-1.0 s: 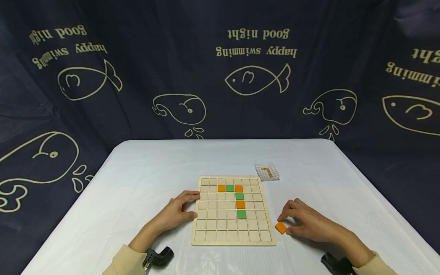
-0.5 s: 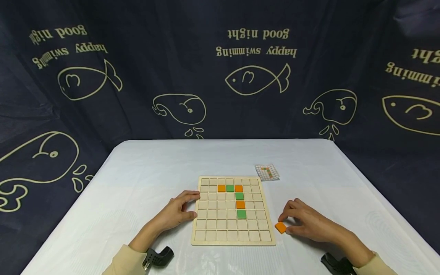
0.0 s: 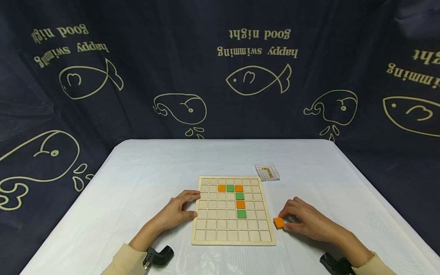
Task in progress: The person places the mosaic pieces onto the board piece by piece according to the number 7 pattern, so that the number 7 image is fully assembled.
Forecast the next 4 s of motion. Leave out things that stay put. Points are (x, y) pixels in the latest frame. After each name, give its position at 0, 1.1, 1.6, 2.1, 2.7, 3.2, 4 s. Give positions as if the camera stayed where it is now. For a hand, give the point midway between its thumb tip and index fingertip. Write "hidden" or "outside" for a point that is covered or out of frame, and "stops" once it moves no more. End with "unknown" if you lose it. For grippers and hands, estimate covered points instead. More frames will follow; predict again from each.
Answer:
orange square mosaic tile: (279, 223) (262, 217) (254, 215) (248, 219) (243, 222) stops
right hand: (282, 225) (266, 218) (258, 217) (252, 220) (247, 224) stops

